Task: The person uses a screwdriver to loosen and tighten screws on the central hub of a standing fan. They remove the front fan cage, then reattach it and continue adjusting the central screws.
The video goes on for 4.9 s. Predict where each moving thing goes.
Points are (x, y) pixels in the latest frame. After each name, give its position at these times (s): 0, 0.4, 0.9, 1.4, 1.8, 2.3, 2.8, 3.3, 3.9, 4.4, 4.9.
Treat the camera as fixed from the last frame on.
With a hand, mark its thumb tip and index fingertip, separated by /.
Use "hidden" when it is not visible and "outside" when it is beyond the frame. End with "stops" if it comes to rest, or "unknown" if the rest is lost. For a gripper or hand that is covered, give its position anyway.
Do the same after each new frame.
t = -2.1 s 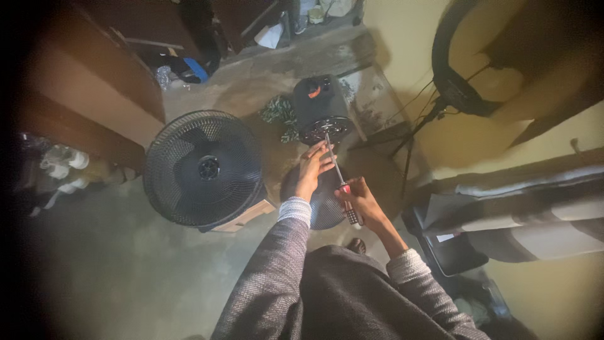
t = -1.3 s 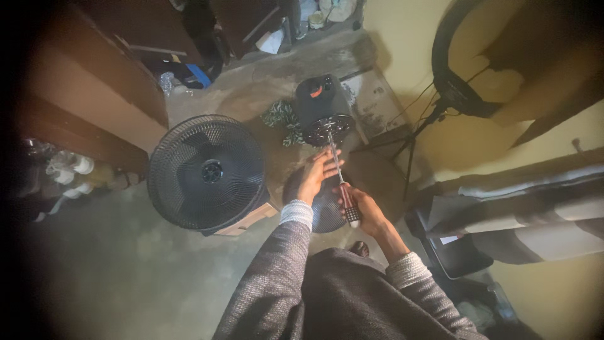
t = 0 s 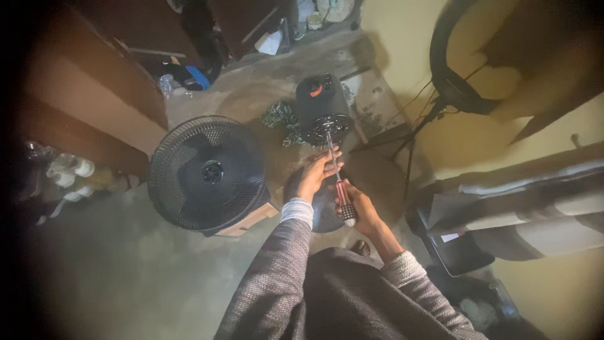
right hand: (346, 184)/(337, 185) (348, 184)/(337, 189) (341, 189)/(334, 193) (336, 192)/(338, 193) (340, 190)/(339, 194) (336, 192)/(339, 193) (343, 190)/(336, 192) (349, 185)/(338, 189) (343, 189)/(337, 194) (339, 193)/(335, 193) (331, 197)/(337, 197)

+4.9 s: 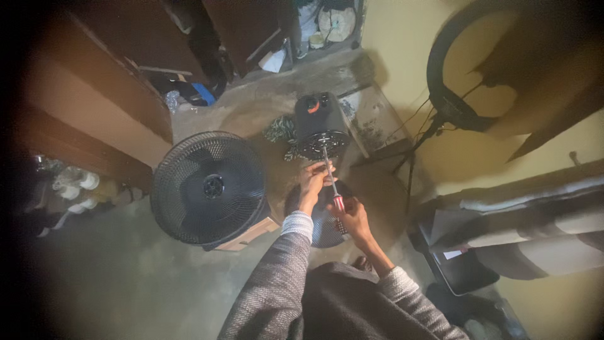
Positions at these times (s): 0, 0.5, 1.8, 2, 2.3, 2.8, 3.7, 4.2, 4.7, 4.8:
left hand: (329, 167)/(331, 161) (328, 167)/(333, 163) (324, 155)/(324, 152) (316, 156)/(321, 154) (318, 159)/(324, 154) (322, 159)/(326, 154) (332, 154)/(338, 157) (330, 161)/(335, 158) stops
right hand: (331, 206)/(337, 205) (339, 200)/(335, 206) (342, 198)/(346, 207) (341, 198)/(338, 198) (340, 196)/(336, 200) (342, 196)/(338, 196) (350, 189)/(341, 196) (344, 191)/(337, 202) (346, 190)/(338, 198) (348, 190)/(339, 202)

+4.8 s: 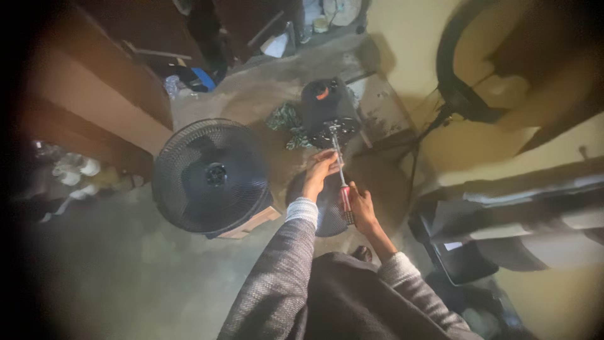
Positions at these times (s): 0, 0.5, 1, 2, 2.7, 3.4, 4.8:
screwdriver with red and white handle: (343, 184) (346, 184) (347, 186) (342, 188) (341, 186) (345, 187) (355, 181)
left hand: (334, 156)/(336, 153) (336, 147)/(334, 149) (342, 152)/(344, 155) (337, 157)/(341, 159) (340, 154)/(344, 157) (340, 156)/(344, 159) (335, 154)/(328, 143)
right hand: (351, 183)/(342, 196) (345, 190)/(347, 200) (341, 189)/(344, 197) (342, 190)/(339, 201) (340, 190)/(340, 195) (350, 184)/(342, 193) (354, 185)/(352, 185)

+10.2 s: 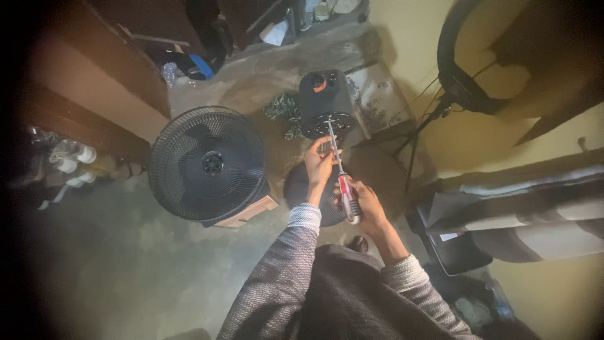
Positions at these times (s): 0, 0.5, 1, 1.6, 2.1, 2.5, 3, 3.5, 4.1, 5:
screwdriver with red and white handle: (342, 176) (340, 176) (344, 176) (343, 177) (343, 175) (343, 176) (344, 176) (344, 176) (343, 176) (339, 198)
left hand: (332, 148)/(331, 138) (333, 150)/(328, 132) (335, 149)/(328, 129) (336, 150)/(327, 128) (336, 148)/(327, 128) (337, 149)/(328, 128) (336, 149)/(329, 128) (335, 149)/(327, 129) (335, 148)/(326, 127) (290, 211)/(291, 209)
right hand: (354, 182)/(340, 183) (351, 183)/(338, 183) (345, 181)/(346, 185) (351, 184)/(342, 183) (355, 182)/(344, 181) (349, 182)/(341, 184) (350, 183)/(339, 182) (353, 180)/(341, 183) (354, 179)/(342, 183) (331, 210)/(328, 214)

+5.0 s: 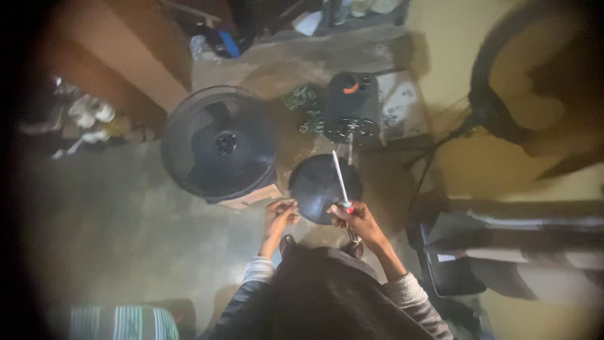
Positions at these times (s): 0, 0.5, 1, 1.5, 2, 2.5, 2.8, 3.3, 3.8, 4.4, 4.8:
screwdriver with red and white handle: (345, 199) (361, 193) (367, 196) (361, 192) (361, 190) (363, 191) (364, 190) stops
left hand: (294, 204)/(295, 202) (329, 183)/(327, 177) (356, 145)/(366, 140) (352, 144)/(360, 137) (352, 146)/(359, 139) (355, 146)/(361, 140) (354, 147)/(359, 139) stops
right hand: (335, 210)/(332, 213) (362, 203)/(353, 195) (368, 204)/(362, 191) (360, 200)/(356, 185) (360, 198)/(355, 182) (361, 200)/(358, 189) (363, 197)/(358, 196) (373, 194)/(359, 187) (371, 195)/(358, 187) (363, 192)/(359, 188) (363, 193)/(367, 187)

